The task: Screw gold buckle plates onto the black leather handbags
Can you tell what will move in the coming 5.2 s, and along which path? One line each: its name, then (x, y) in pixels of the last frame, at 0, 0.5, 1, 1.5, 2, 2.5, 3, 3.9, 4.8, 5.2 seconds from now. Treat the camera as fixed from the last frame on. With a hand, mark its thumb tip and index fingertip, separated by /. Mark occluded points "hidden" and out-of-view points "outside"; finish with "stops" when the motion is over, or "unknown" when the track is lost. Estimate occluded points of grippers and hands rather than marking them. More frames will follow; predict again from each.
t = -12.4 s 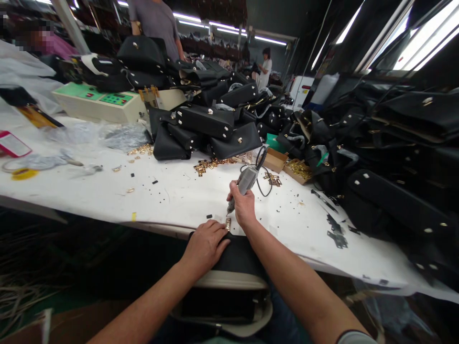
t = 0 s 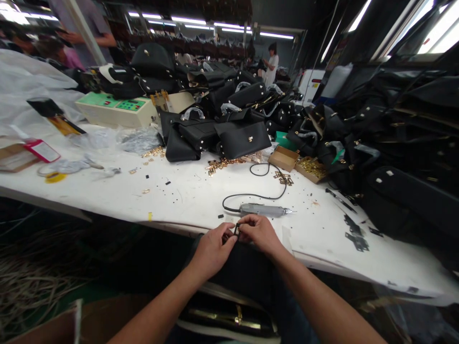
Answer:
gray electric screwdriver: (263, 210) (263, 210) (263, 210) (263, 210) (263, 210) (263, 210) (263, 210) (263, 210) (259, 203) (275, 181)
black leather handbag: (235, 281) (237, 275) (236, 274) (236, 272) (236, 273) (236, 271) (235, 272) (235, 268) (239, 259) (241, 256)
left hand: (235, 237)/(238, 228) (234, 237)/(238, 236) (234, 236)/(238, 233) (235, 235)/(238, 232) (235, 235)/(238, 235) (237, 235)/(239, 237) (234, 239)/(238, 236) (236, 238)/(238, 238) (237, 236)/(238, 231) (238, 237)/(239, 230)
right hand: (241, 229)/(238, 226) (243, 224)/(238, 221) (243, 221)/(239, 222) (242, 222)/(239, 223) (242, 228)/(239, 223) (242, 229)/(240, 223) (237, 227)/(239, 224) (240, 228)/(240, 223) (263, 212)/(264, 202) (275, 192)/(274, 190)

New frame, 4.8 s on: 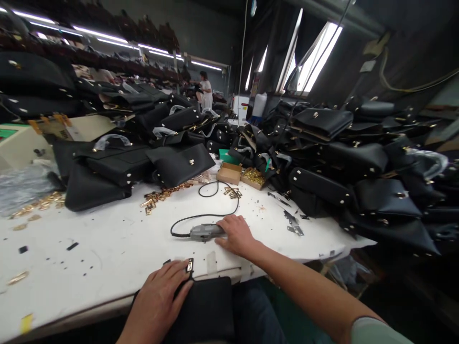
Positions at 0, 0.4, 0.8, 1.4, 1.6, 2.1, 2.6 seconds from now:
gray electric screwdriver: (211, 231) (221, 204) (235, 217) (240, 229) stops
black leather handbag: (197, 313) (199, 308) (201, 302) (203, 291) (201, 298) (191, 342) (191, 342)
gold backing plate: hidden hidden hidden hidden (234, 194) (201, 242) (190, 263)
right hand: (217, 240)/(217, 227) (223, 215)/(223, 212) (240, 224)/(237, 216) (233, 196)/(238, 197) (235, 196)/(236, 195) (207, 239)/(207, 239) (192, 261)/(189, 263)

